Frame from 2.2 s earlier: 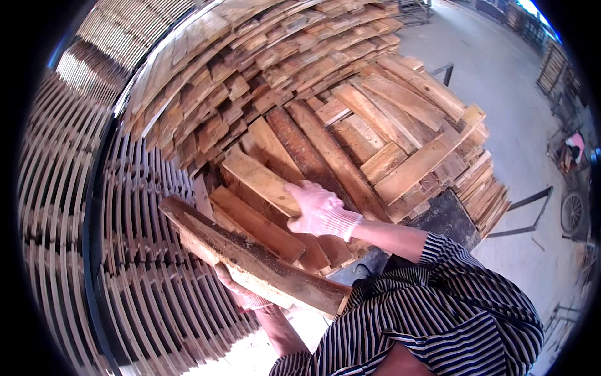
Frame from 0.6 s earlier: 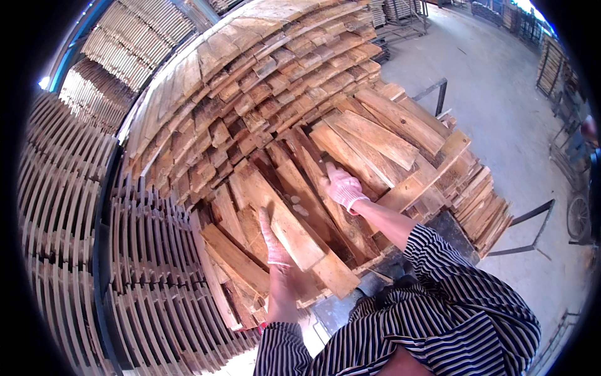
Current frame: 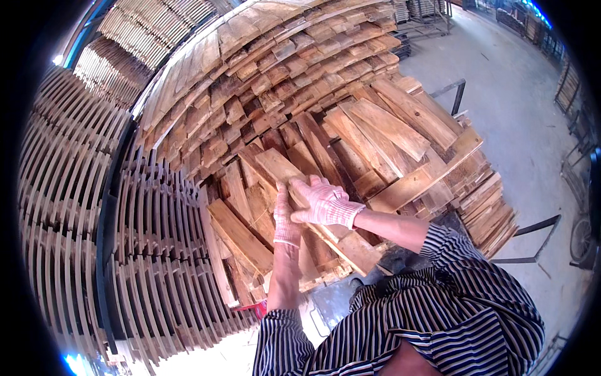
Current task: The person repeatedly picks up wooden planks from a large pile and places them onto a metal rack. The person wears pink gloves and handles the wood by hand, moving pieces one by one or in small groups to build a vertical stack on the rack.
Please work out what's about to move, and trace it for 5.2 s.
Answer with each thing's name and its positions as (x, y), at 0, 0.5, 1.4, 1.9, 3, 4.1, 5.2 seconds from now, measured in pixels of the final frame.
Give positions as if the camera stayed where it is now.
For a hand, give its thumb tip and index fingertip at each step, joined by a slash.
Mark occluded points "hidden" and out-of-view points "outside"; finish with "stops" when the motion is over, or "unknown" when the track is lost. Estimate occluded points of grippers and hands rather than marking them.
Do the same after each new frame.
long bark-edged plank: (312, 212) (297, 185) (344, 180) stops
bunch of short planks: (383, 134) (383, 134) (378, 133) (382, 132) (322, 175) (309, 179) (308, 180)
short brown plank: hidden hidden hidden hidden (397, 128) (363, 144) hidden
wide knotted plank: (413, 113) (413, 113) (413, 113) (413, 113) (413, 113) (413, 113) (359, 148)
left hand: (281, 183)/(294, 179) (259, 173)/(282, 170) (285, 196)/(266, 180) (360, 135)/(351, 132) (285, 163)/(314, 152) (286, 169)/(317, 156) (277, 170)/(306, 159)
right hand: (294, 212)/(300, 180) (293, 211)/(293, 169) (354, 149)/(357, 134) (400, 145)/(388, 117) (387, 145)/(394, 117) (360, 136)/(364, 132) (358, 145)/(360, 130)

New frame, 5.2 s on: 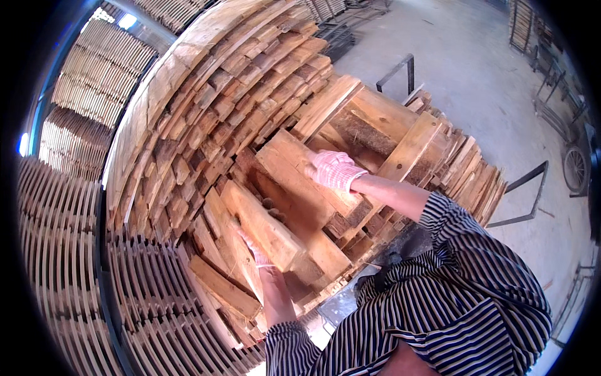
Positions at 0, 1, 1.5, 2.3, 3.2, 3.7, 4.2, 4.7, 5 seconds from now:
light wooden plank: (230, 243) (230, 243) (230, 243) (230, 243) (241, 254) (240, 253) (297, 194) (333, 160) (336, 160)
bunch of short planks: (263, 226) (281, 207) (284, 205) (248, 225) stops
short tan plank: hidden (333, 150) (324, 140) (271, 201) (264, 210) stops
short orange-brown plank: (224, 287) (224, 287) (224, 287) (222, 286) (220, 306) (194, 298) (260, 192) hidden hidden
left hand: (233, 223)/(259, 201) (256, 192)/(276, 185) (251, 195)/(276, 180) (236, 276)/(206, 285) (216, 318)/(217, 310) (214, 292)/(213, 291) (266, 207)/(284, 187) (239, 244)/(214, 257) (244, 271)/(224, 274)
right hand: (305, 173)/(305, 155) (337, 161)/(334, 139) (326, 138)/(328, 126) (271, 212)/(273, 177) (244, 278)/(237, 252) (241, 265)/(232, 229) (300, 227)/(291, 175) (333, 163)/(329, 146) (277, 206)/(275, 175)

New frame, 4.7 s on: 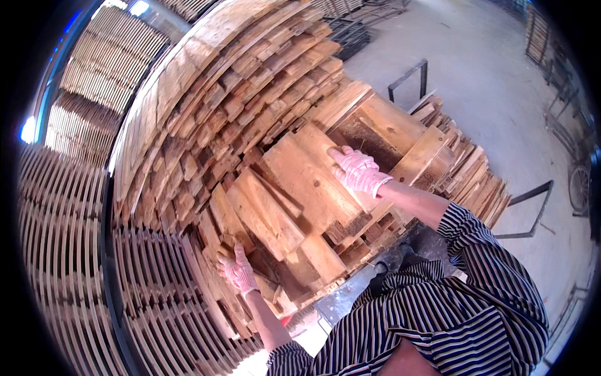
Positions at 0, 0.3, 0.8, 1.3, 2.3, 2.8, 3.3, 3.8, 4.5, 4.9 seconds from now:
short tan plank: (269, 211) (269, 211) (263, 200) (309, 220) hidden hidden hidden hidden hidden hidden
bundle of long planks: hidden hidden hidden hidden (502, 192) (502, 192) (502, 202) (502, 187) (506, 172) (509, 150)
left hand: (240, 243)/(215, 254) (243, 268)/(224, 269) (259, 206)/(243, 210) (255, 215)/(244, 213) (461, 199)/(457, 200) (477, 231)/(469, 224) (475, 237)/(468, 230) (469, 218)/(462, 217) (491, 195)/(487, 204) (502, 181)/(489, 186)
right hand: (335, 171)/(333, 154) (278, 211)/(278, 180) (271, 218)/(271, 199) (311, 242)/(300, 216) (477, 211)/(473, 214) (486, 225)/(491, 228) (484, 221)/(491, 224) (472, 207)/(477, 221) (486, 203)/(482, 204) (501, 201)/(498, 197)

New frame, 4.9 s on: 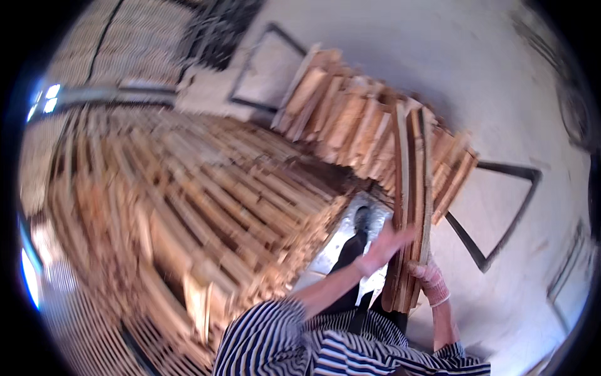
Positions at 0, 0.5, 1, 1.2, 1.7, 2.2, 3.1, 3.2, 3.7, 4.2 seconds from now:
bundle of long planks: (409, 207) (180, 286) (167, 339) (162, 344) (171, 357) (157, 340) (151, 313) (160, 302) (166, 305) (166, 307)
left hand: (416, 225)/(400, 216) (206, 319)/(210, 263) (157, 318)/(159, 302) (151, 320)/(153, 306) (154, 332)/(156, 321) (143, 320)/(149, 302) (150, 302)/(144, 283) (161, 290)/(149, 277) (165, 300)/(150, 288) (195, 330)/(170, 311)
right hand: (407, 264)/(418, 234) (339, 335)/(321, 266) (200, 353)/(154, 320) (179, 341)/(147, 309) (160, 294)/(156, 272) (161, 329)/(146, 302) (157, 315)/(144, 285) (160, 291)/(149, 267) (164, 285)/(151, 259) (143, 276)/(141, 242)

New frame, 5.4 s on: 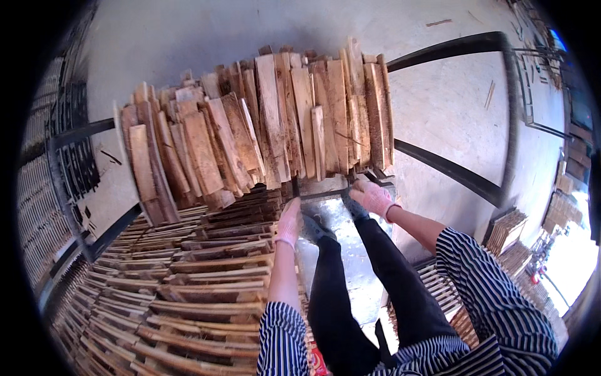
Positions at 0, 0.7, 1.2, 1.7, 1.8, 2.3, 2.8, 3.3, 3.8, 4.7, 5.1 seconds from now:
bundle of pale and bark-edged planks: (310, 118) (319, 119) (344, 108) (353, 115) (351, 134) (407, 267) hidden outside outside outside outside
left hand: (302, 197)/(303, 199) (322, 171)/(321, 169) (377, 177)/(367, 167) (386, 196)/(377, 184) (343, 179)/(345, 176) (365, 245)/(380, 215) unknown
right hand: (352, 191)/(356, 187) (320, 154)/(338, 140) (354, 150)/(364, 135) (361, 146)/(355, 149) (370, 167)/(360, 171) (453, 316)/(421, 276) unknown

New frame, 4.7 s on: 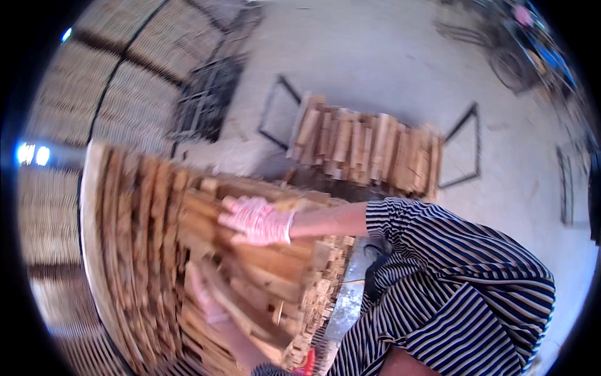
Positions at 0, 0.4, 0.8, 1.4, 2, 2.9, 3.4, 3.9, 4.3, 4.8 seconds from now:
bundle of pale and bark-edged planks: (246, 268) (244, 248) hidden hidden hidden hidden hidden hidden hidden hidden
bundle of wide planks: (383, 149) (383, 149) (383, 149) (378, 147) (391, 151) (410, 147) (394, 84) (380, 97) (326, 95) hidden
left hand: (192, 272)/(204, 260) (224, 260)/(198, 255) (376, 189)/(366, 180) (371, 174)/(361, 182) (397, 164)/(396, 165) (412, 168)/(404, 166) (389, 106)/(369, 102) (391, 100)/(384, 101) (326, 113)/(333, 113) (304, 150)/(314, 148)
right hand: (239, 242)/(231, 222) (355, 209)/(350, 196) (396, 192)/(398, 184) (381, 164)/(397, 161) (396, 161)/(399, 160) (409, 164)/(412, 162) (400, 110)/(408, 99) (398, 109)/(388, 90) (357, 139)/(347, 94) (307, 186)/(284, 142)

